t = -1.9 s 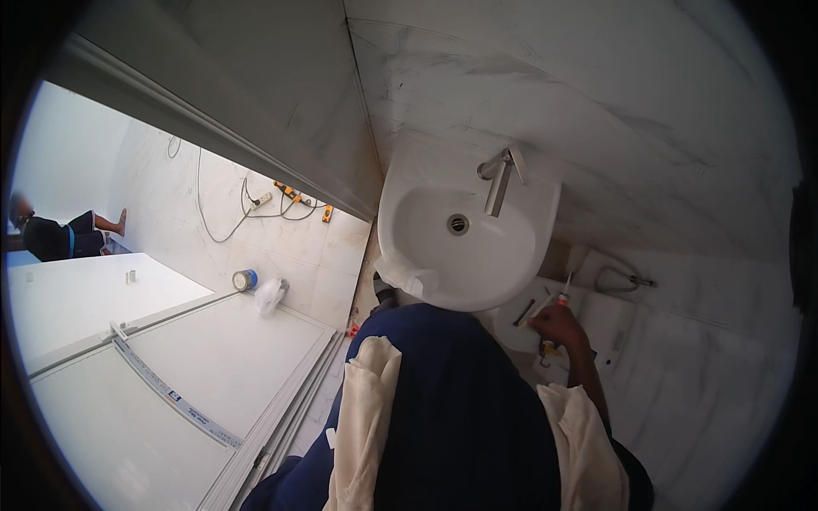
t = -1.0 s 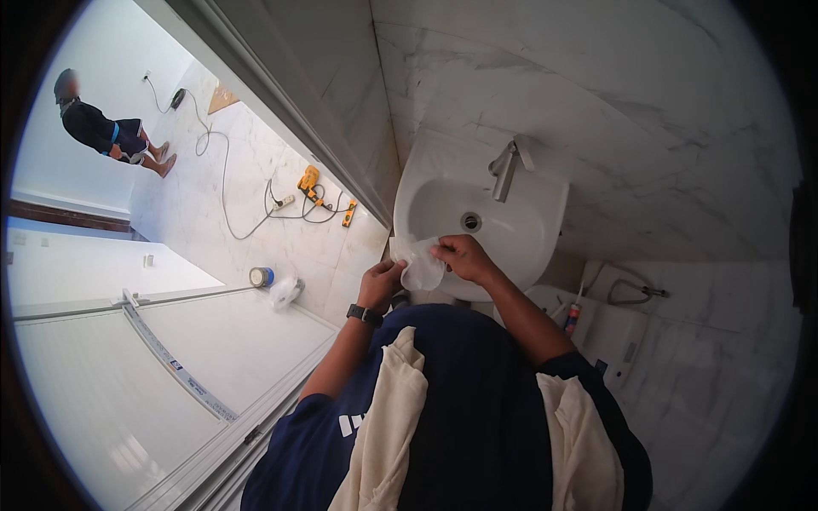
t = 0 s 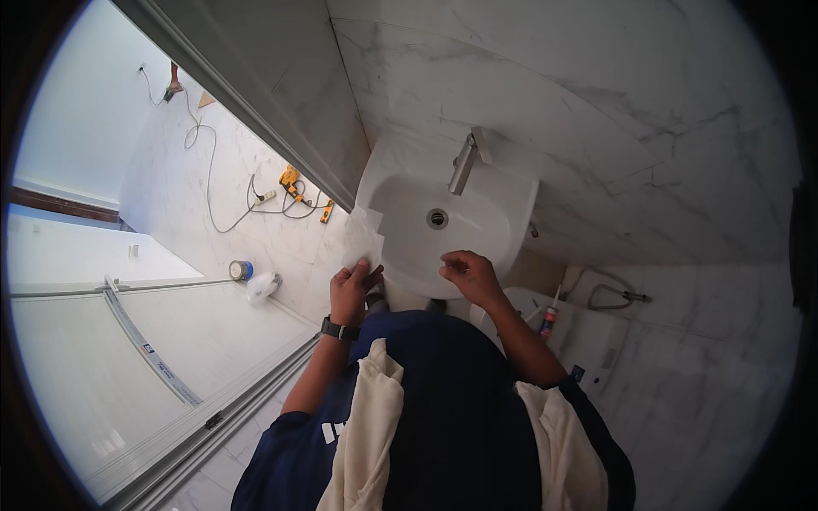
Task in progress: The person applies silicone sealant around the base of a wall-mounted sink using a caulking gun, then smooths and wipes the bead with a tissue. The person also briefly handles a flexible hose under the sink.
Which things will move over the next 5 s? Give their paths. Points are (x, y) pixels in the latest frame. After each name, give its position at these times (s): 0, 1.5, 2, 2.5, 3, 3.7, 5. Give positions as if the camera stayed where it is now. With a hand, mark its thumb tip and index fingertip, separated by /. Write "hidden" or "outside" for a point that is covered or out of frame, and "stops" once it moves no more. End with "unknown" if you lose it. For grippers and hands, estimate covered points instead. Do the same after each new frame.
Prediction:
white tissue: (362, 240) (277, 223) (266, 211) (268, 205) (266, 210) (264, 220) (262, 222)
left hand: (363, 260)/(370, 259) (260, 228)/(270, 230) (251, 215)/(262, 218) (252, 212)/(263, 215) (251, 216)/(262, 219) (248, 226)/(258, 228) (249, 227)/(259, 230)
right hand: (444, 261)/(447, 270) (408, 168)/(449, 168) (441, 146)/(479, 156) (428, 145)/(470, 154) (401, 139)/(446, 144) (379, 137)/(421, 133) (394, 148)/(429, 143)

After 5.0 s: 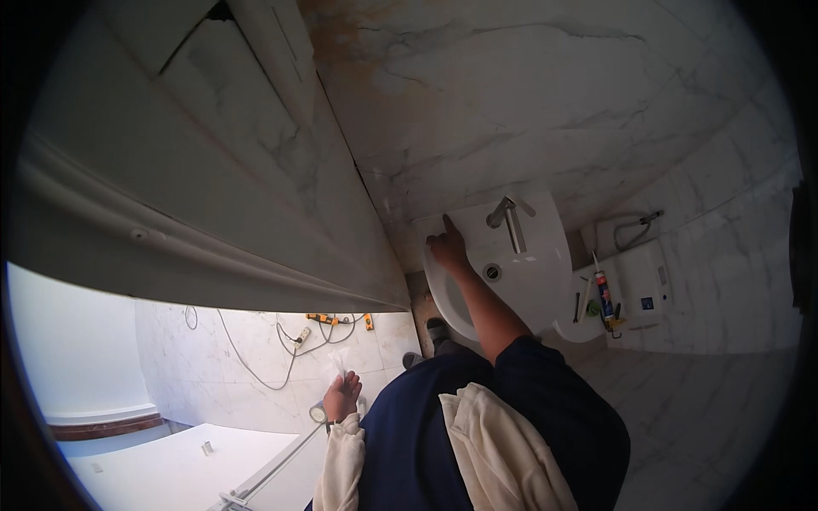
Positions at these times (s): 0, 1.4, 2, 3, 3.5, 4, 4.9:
white tissue: (339, 365) (338, 370) (342, 367) (353, 366) (351, 374) (353, 378) (355, 382)
left hand: (336, 377)/(344, 374) (337, 383)/(344, 379) (339, 381)/(346, 378) (349, 378)/(354, 374) (351, 385)/(357, 381) (355, 386)/(360, 381) (358, 390)/(364, 386)
right hand: (427, 240)/(448, 217) (408, 239)/(439, 214) (397, 240)/(425, 217) (390, 249)/(416, 217) (396, 238)/(413, 217) (398, 243)/(412, 219) (398, 250)/(406, 222)

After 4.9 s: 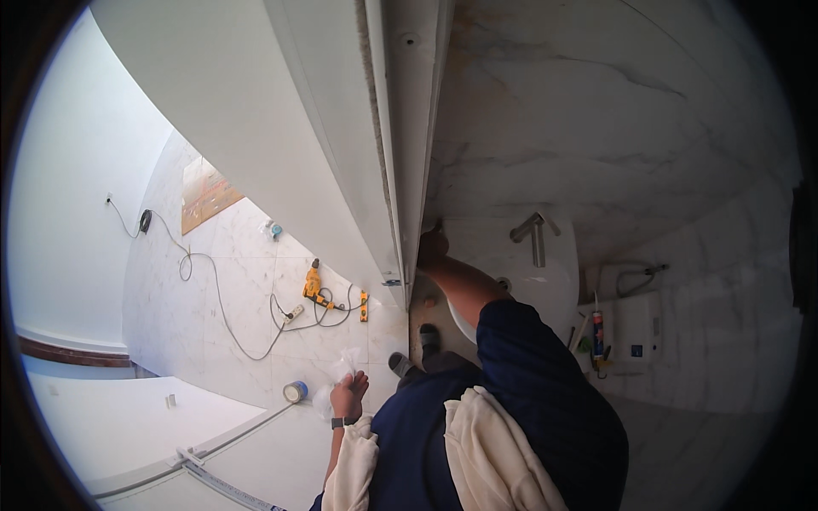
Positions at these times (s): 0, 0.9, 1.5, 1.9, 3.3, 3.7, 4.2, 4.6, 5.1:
white tissue: (345, 367) (345, 366) (356, 345) (398, 318) (389, 366) (403, 348) (508, 335) (496, 337) (471, 345)
left hand: (347, 375)/(353, 372) (346, 377)/(352, 373) (364, 356)/(371, 356) (394, 343)/(397, 347) (392, 380)/(392, 379) (397, 365)/(394, 363) (499, 355)/(493, 351) (488, 353)/(491, 350) (462, 369)/(469, 357)
right hand: (417, 246)/(432, 221) (416, 251)/(421, 224) (451, 313)/(435, 291) (465, 353)/(435, 331) (459, 352)/(438, 342) (484, 354)/(456, 339) (530, 339)/(539, 297) (546, 361)/(540, 337) (503, 368)/(480, 357)

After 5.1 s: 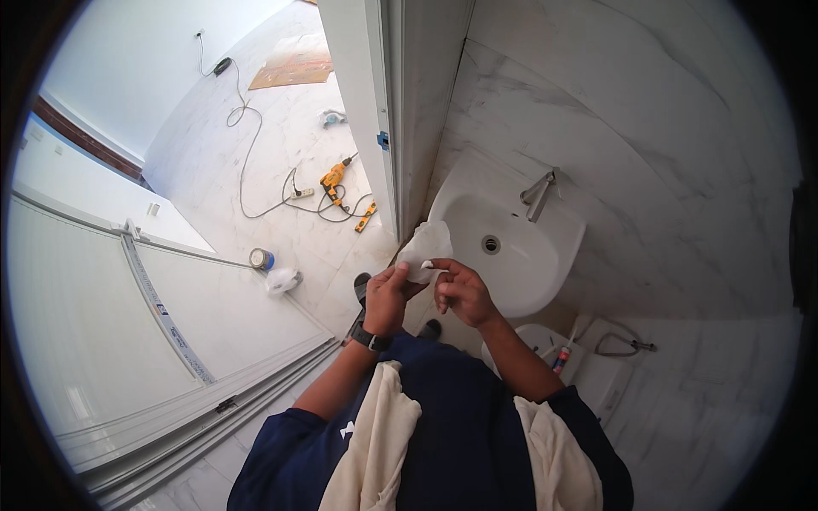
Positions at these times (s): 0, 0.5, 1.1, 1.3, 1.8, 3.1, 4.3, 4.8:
white tissue: (426, 249) (429, 254) (444, 267) (404, 259) (362, 222) hidden (363, 209) (454, 229)
left hand: (403, 263)/(418, 263) (402, 265)/(417, 263) (415, 270)/(430, 271) (376, 267)/(393, 265) (340, 212)/(353, 221) unknown
right hand: (442, 288)/(427, 265) (431, 299)/(427, 267) (453, 311)/(461, 289) (463, 297)/(466, 286) (426, 212)/(428, 208) (442, 165)/(452, 157) (397, 257)/(403, 251) (460, 281)/(461, 245)

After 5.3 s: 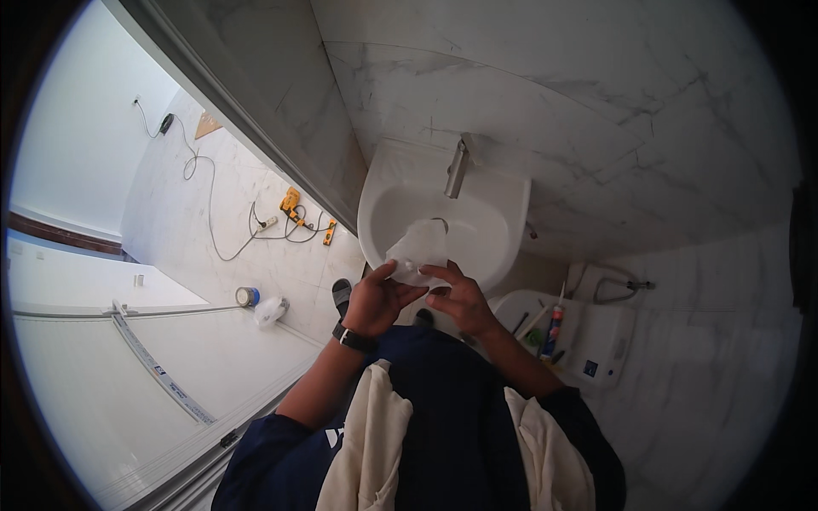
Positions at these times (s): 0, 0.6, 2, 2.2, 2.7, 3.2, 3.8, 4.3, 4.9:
white tissue: (419, 253) (439, 250) (383, 243) (381, 258) (397, 264) (393, 267) (397, 267) (399, 266) (406, 269)
left hand: (391, 263)/(410, 260) (407, 255)/(425, 259) (350, 252)/(368, 239) (354, 270)/(369, 256) (371, 279)/(384, 264) (367, 282)/(377, 266) (371, 280)/(384, 267) (375, 278)/(386, 264) (382, 280)/(393, 267)
right hand: (430, 297)/(421, 269) (440, 295)/(442, 274) (503, 200)/(482, 176) (481, 186)/(459, 166) (462, 179)/(441, 161) (463, 179)/(442, 162) (462, 182)/(445, 160) (472, 186)/(455, 162) (492, 194)/(473, 167)

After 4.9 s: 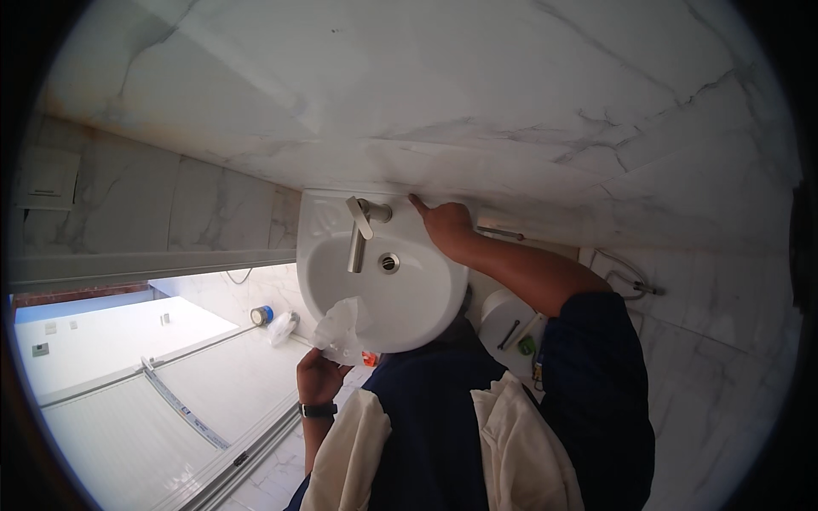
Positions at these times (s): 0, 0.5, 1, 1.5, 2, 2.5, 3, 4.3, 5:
white tissue: (340, 331) (350, 328) (389, 293) (366, 307) (359, 306) (372, 304) (368, 301) (325, 314) (321, 309)
left hand: (315, 348)/(329, 328) (325, 343)/(340, 323) (353, 301)/(375, 301) (335, 311)/(356, 301) (327, 310)/(352, 297) (341, 311)/(366, 307) (337, 313)/(361, 308) (302, 340)/(317, 322) (297, 333)/(312, 316)
right hand: (439, 223)/(413, 194) (459, 252)/(449, 210) (422, 359)/(401, 323) (382, 355)/(372, 321) (372, 354)/(361, 317) (392, 340)/(377, 326) (402, 344)/(411, 326) (442, 227)/(415, 186) (442, 237)/(430, 188)

